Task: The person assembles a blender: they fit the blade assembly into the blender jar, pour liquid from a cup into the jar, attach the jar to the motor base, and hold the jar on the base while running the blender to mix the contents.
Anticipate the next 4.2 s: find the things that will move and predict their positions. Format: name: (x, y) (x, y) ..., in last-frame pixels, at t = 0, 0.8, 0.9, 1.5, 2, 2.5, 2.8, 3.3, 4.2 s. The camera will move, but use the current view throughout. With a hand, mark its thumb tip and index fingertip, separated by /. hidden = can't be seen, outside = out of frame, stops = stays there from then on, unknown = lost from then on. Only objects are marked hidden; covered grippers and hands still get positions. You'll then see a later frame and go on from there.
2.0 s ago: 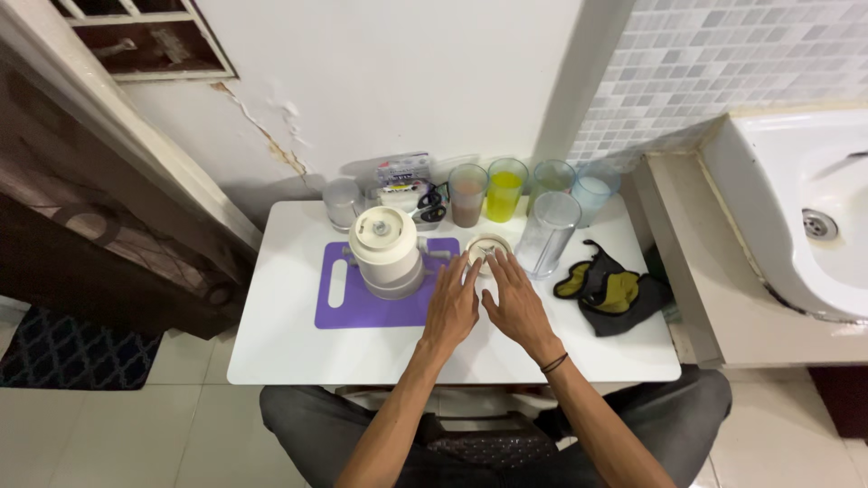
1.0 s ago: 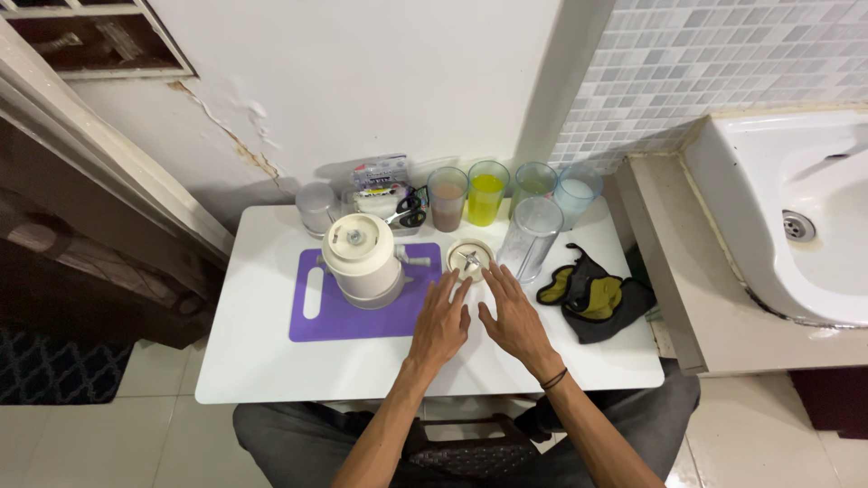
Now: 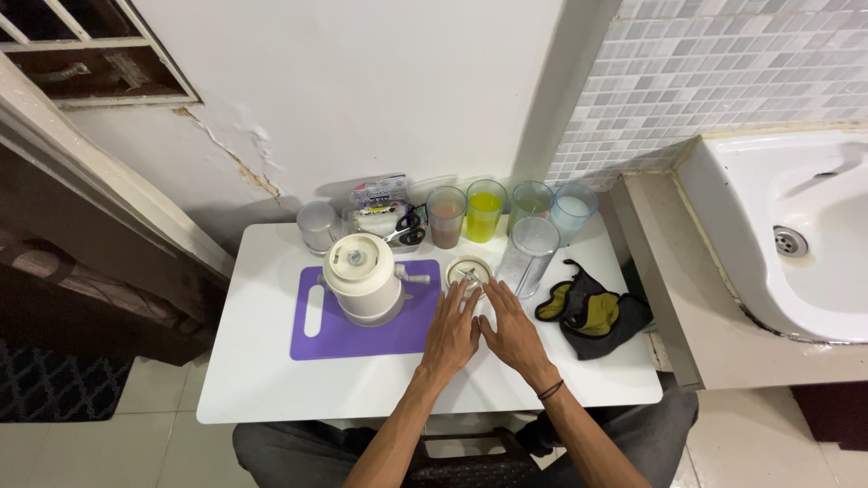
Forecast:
round cream blade assembly: (468, 277) (467, 277) (466, 279) (464, 286) (456, 286) (450, 297) stops
left hand: (480, 315)/(481, 279) (488, 292)/(468, 251) (483, 295)/(462, 254) (473, 313)/(453, 275) (404, 296)/(318, 289) (397, 304)/(312, 283) (397, 314)/(316, 296) (362, 321)/(282, 301) (444, 302)/(410, 274)
right hand: (476, 315)/(482, 275) (497, 286)/(548, 246) (496, 289)/(542, 249) (505, 285)/(553, 265) (432, 309)/(468, 260) (419, 314)/(463, 268) (406, 344)/(420, 317) (359, 357)/(363, 322) (432, 312)/(463, 270)

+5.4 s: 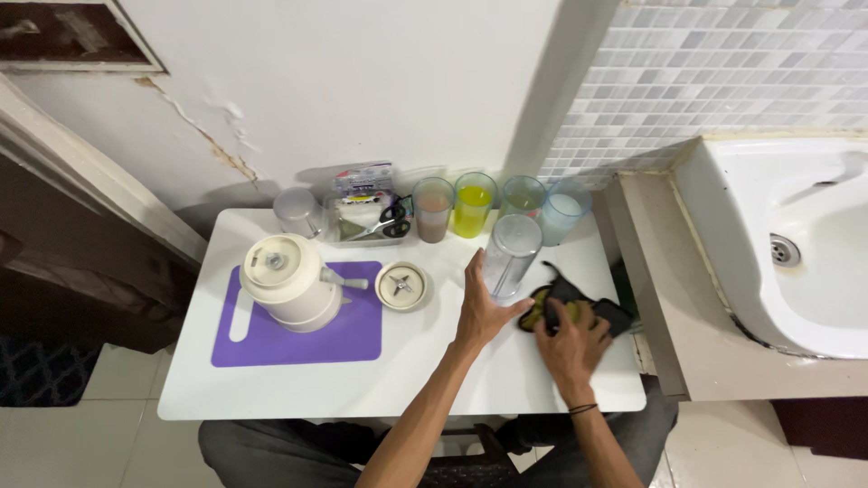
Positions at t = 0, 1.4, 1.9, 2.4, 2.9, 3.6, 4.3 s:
clear plastic blender jar: (509, 256) (493, 278) (504, 285) (490, 278) (493, 277) (508, 275) (505, 277)
black and yellow cloth: (575, 310) (589, 297) (594, 302) stops
left hand: (536, 295)/(479, 239) (511, 311)/(474, 262) (502, 289)/(514, 296) (509, 320)/(469, 254) (514, 310)/(479, 257) (534, 300)/(496, 247) (532, 303)/(494, 250)
right hand: (535, 318)/(554, 295) (558, 298)/(571, 272) (516, 317)/(562, 268) (471, 313)/(507, 236) (471, 309)/(512, 239) (533, 224)/(597, 189) (538, 242)/(577, 211)

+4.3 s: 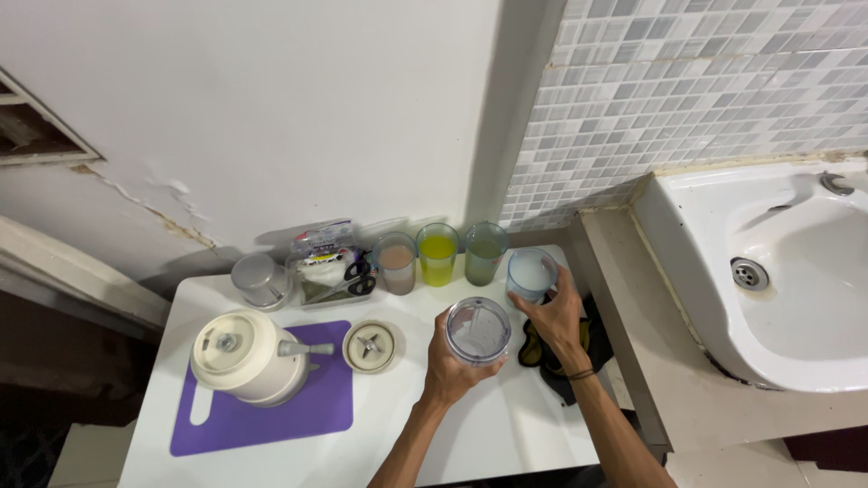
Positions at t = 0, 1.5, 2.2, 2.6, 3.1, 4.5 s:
clear plastic blender jar: (476, 333) (440, 353) stops
translucent blue cup: (532, 277) (489, 326) (481, 321) stops
left hand: (505, 362)/(461, 307) (471, 378)/(423, 326) (474, 378)/(430, 324) stops
right hand: (506, 294)/(543, 258) (486, 358)/(489, 289) (482, 357)/(480, 287) (481, 361)/(477, 291) (483, 358)/(473, 294) (481, 359)/(470, 291)

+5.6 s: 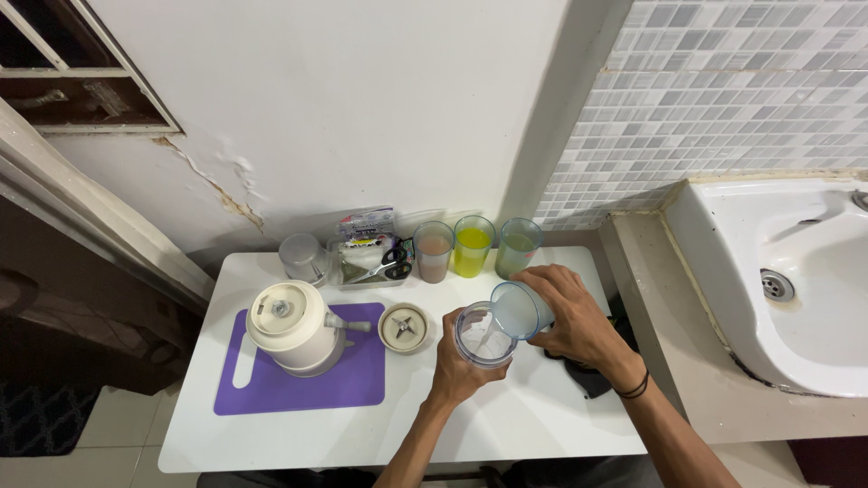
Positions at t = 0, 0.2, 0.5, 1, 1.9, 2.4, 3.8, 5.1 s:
translucent blue cup: (530, 308) (530, 307) (531, 306) (534, 301) (539, 299) (540, 299) (543, 301) (548, 307)
right hand: (524, 342)/(514, 279) (522, 340)/(513, 279) (524, 341)/(514, 278) (532, 338)/(517, 274) (536, 340)/(516, 274) (535, 343)/(514, 276) (541, 344)/(509, 283) (547, 344)/(507, 291)

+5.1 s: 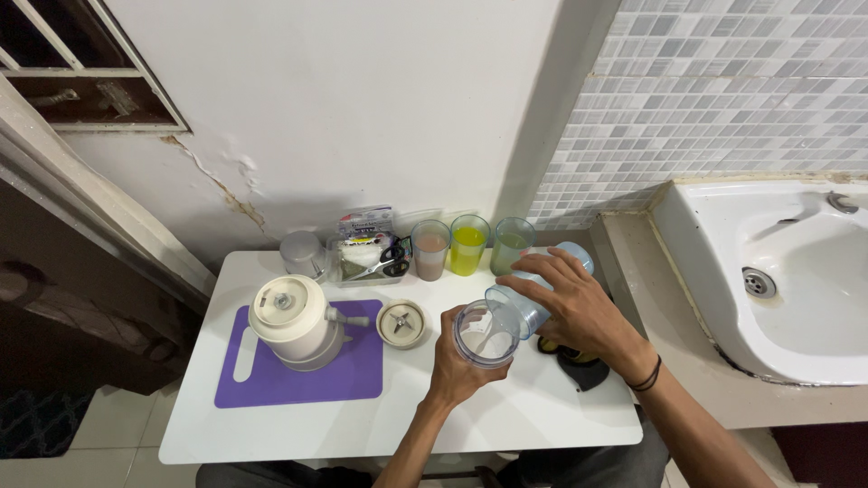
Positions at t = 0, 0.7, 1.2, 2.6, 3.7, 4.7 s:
clear plastic blender jar: (484, 335) (486, 336) (486, 336) (500, 304) (420, 352) (481, 336)
translucent blue cup: (538, 290) (543, 280) (537, 287) (560, 245) (553, 248) (553, 248)
black and yellow cloth: (578, 362) (578, 362) (578, 362) (578, 362) (483, 348) (477, 393)
left hand: (513, 366)/(473, 310) (514, 364)/(472, 308) (515, 365)/(475, 308) (518, 343)/(480, 293) (451, 372)/(406, 318) (507, 349)/(462, 300)
right hand: (539, 334)/(501, 283) (546, 322)/(501, 277) (546, 313)/(492, 293) (534, 247)/(577, 219) (449, 370)/(456, 344) (467, 392)/(511, 329)

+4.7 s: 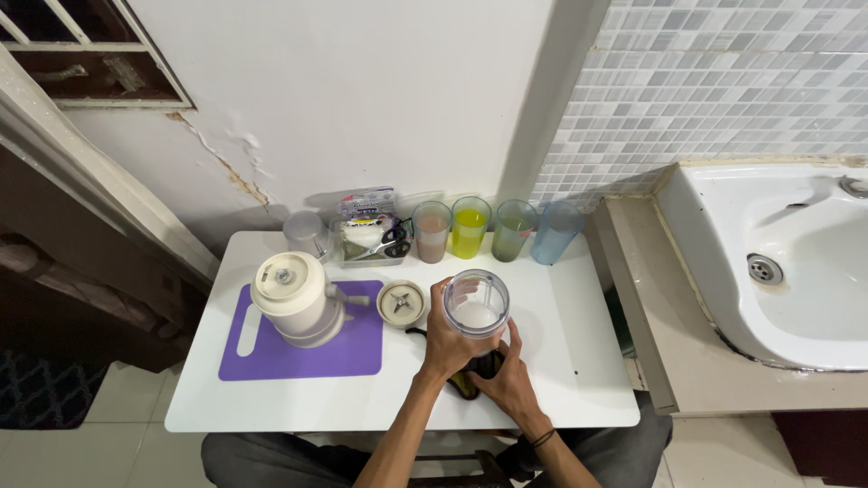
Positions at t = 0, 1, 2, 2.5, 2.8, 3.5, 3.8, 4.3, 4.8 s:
round cream blade assembly: (401, 304) (401, 304) (407, 303) (431, 319) (471, 341) (496, 278) (479, 289) (476, 295) (474, 299)
black and yellow cloth: (472, 369) (563, 315) stops
left hand: (503, 327)/(461, 279) (490, 339)/(449, 291) (426, 320)/(401, 266) (458, 350)/(419, 275) (496, 382)/(464, 294) (488, 354)/(442, 269) (494, 337)/(457, 272) (494, 343)/(474, 284) (492, 352)/(481, 284)
right hand: (465, 371)/(510, 309) (450, 363)/(474, 302) (455, 351)/(486, 294) (498, 341)/(501, 319) (510, 336)/(473, 322) (491, 298)/(496, 244) (475, 320)/(472, 253) (493, 337)/(457, 270) (502, 345)/(452, 277)

